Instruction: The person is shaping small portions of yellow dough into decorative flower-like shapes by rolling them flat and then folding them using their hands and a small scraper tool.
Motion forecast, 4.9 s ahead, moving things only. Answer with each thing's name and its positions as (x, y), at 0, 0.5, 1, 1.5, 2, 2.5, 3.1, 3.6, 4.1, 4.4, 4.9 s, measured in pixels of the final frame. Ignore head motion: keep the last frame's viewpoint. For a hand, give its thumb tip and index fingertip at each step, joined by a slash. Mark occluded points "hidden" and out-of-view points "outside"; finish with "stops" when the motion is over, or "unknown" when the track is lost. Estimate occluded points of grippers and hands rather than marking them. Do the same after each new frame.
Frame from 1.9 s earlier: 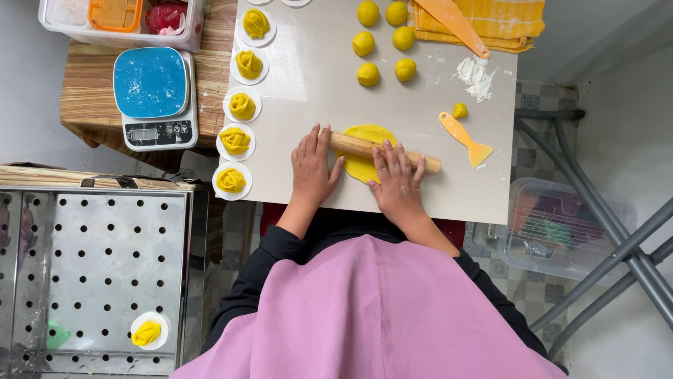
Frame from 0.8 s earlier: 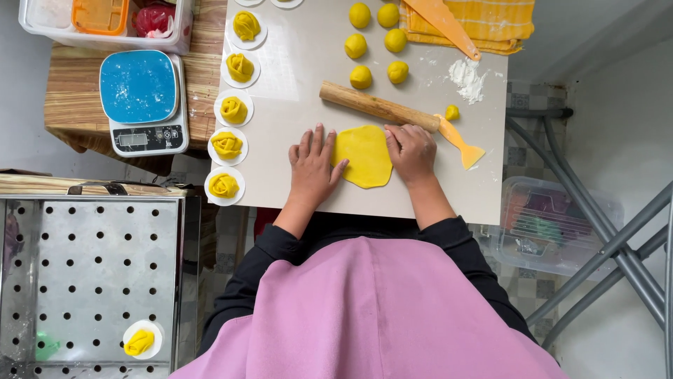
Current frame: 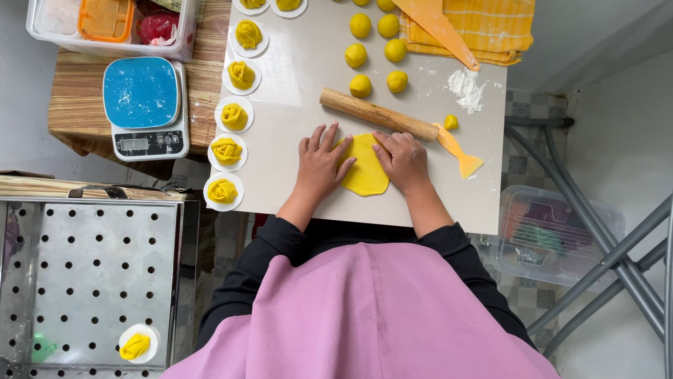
left hand: (354, 158)/(350, 139) (359, 162)/(349, 137) (353, 166)/(358, 138) (353, 166)/(355, 135) (355, 164)/(342, 139) (351, 173)/(333, 144) (358, 182)/(333, 143) (379, 215)/(371, 170) (380, 224)/(375, 175) (351, 166)/(331, 137) (346, 143)/(351, 140)
right hand: (375, 143)/(375, 135) (374, 145)/(374, 133) (365, 157)/(359, 135) (366, 153)/(367, 131) (371, 155)/(377, 136) (370, 182)/(392, 151) (364, 187)/(391, 150) (387, 177)/(408, 148) (382, 175)/(400, 147) (383, 169)/(396, 147) (381, 147)/(383, 142)

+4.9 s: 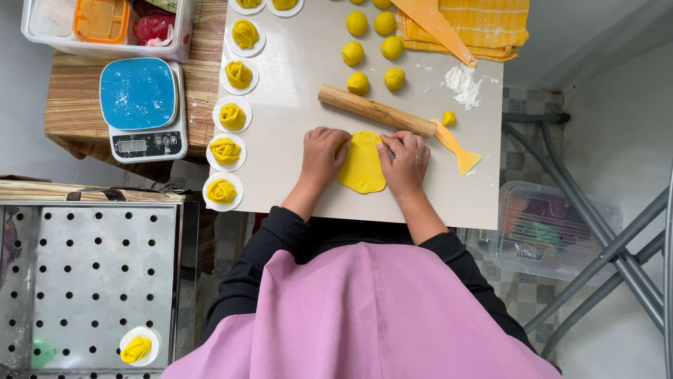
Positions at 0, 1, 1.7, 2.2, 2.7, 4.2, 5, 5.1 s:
flat yellow dough sheet: (362, 162) (365, 170) (384, 184) (354, 155) (352, 155) (356, 155) stops
left hand: (345, 141)/(350, 138) (356, 156)/(355, 153) (368, 187)/(368, 186) (335, 161)/(319, 137) (352, 172)/(342, 143) (362, 165)/(354, 128) (359, 169)/(344, 133) (358, 170)/(343, 134)
right hand: (379, 144)/(382, 140) (375, 145)/(379, 144) (392, 177)/(386, 172) (363, 146)/(364, 121) (361, 163)/(368, 138) (366, 159)/(367, 138) stops

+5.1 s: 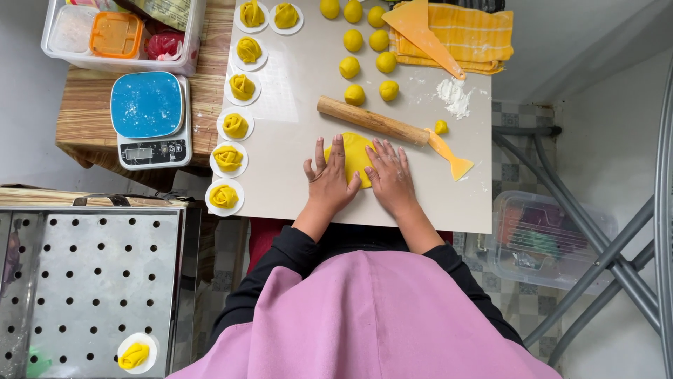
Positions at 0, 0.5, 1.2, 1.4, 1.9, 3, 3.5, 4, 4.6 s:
left hand: (356, 175)/(341, 140) (353, 176)/(338, 142) (341, 178)/(322, 148) (343, 178)/(326, 148) (349, 181)/(331, 148) (361, 194)/(335, 150) (364, 190)/(345, 145) (344, 178)/(334, 140) (339, 178)/(330, 139)
right hand: (365, 166)/(366, 147) (365, 166)/(365, 147) (363, 164)/(365, 145) (364, 164)/(365, 145) (364, 163)/(366, 145) (365, 164)/(366, 145) (365, 165)/(366, 146) (339, 160)/(343, 137) (331, 163)/(338, 138)

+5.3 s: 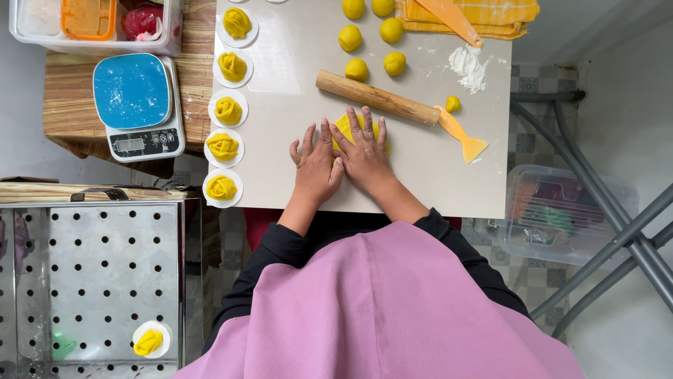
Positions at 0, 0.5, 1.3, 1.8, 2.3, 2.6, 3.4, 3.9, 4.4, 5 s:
left hand: (338, 162)/(325, 121) (335, 161)/(323, 120) (334, 160)/(322, 120) (338, 157)/(319, 123) (353, 171)/(334, 129) (358, 165)/(341, 123) (363, 152)/(352, 113) (366, 153)/(355, 113) (366, 151)/(350, 110) (354, 152)/(332, 115)
right hand: (333, 150)/(330, 127) (334, 154)/(326, 131) (332, 161)/(322, 142) (332, 162)/(324, 136) (358, 166)/(367, 130) (361, 166)/(368, 130) (360, 147)/(359, 119) (358, 146)/(358, 116) (359, 145)/(365, 115) (364, 149)/(375, 118)

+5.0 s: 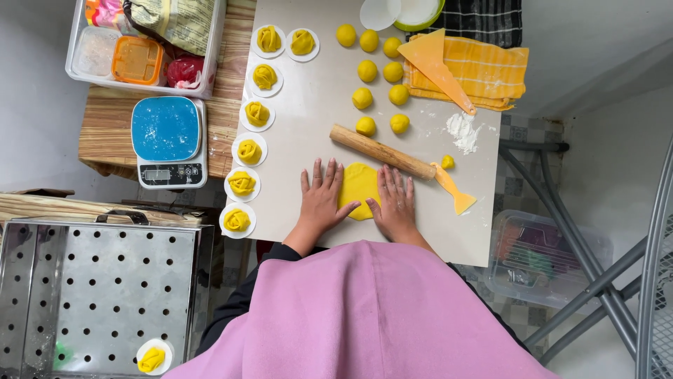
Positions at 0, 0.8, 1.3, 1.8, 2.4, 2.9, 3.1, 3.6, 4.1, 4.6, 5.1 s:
left hand: (359, 201)/(342, 165) (356, 200)/(341, 167) (351, 207)/(339, 175) (350, 206)/(338, 175) (351, 206)/(340, 175) (352, 207)/(340, 175) (352, 208)/(339, 176) (362, 219)/(339, 177) (375, 233)/(361, 188) (385, 250)/(378, 206) (360, 207)/(366, 196)
right hand: (367, 197)/(379, 170) (369, 204)/(385, 173) (375, 215)/(389, 184) (376, 216)/(389, 184) (366, 242)/(372, 202) (355, 246)/(359, 211) (351, 248)/(354, 213) (414, 205)/(441, 181) (447, 202)/(453, 194) (449, 202)/(455, 196) (450, 202)/(455, 200)

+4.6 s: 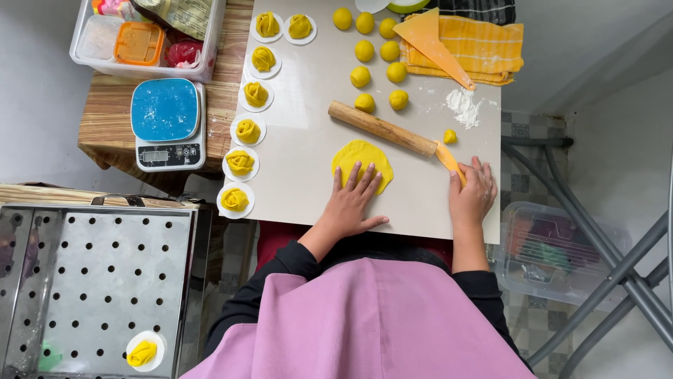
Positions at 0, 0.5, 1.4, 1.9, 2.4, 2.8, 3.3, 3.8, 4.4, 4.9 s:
small orange scraper: (453, 167) (454, 169) (457, 170) (476, 158) (468, 126) (462, 132) (469, 141) (477, 148) (460, 148) (459, 147)
tiny yellow dough piece: hidden hidden hidden hidden hidden hidden (445, 150) (448, 168) (454, 170) (459, 172)
left hand: (389, 220)/(380, 176) (361, 176)/(366, 163) (326, 120)/(325, 109) stops
right hand: (454, 172)/(460, 167) (455, 172)/(460, 170) (455, 176)/(465, 173) (473, 167)/(484, 163) (460, 126)/(465, 124) (452, 128)/(461, 130) (457, 144)/(469, 144) (473, 157)/(491, 147) (435, 167)/(441, 165) (454, 164)/(456, 163)

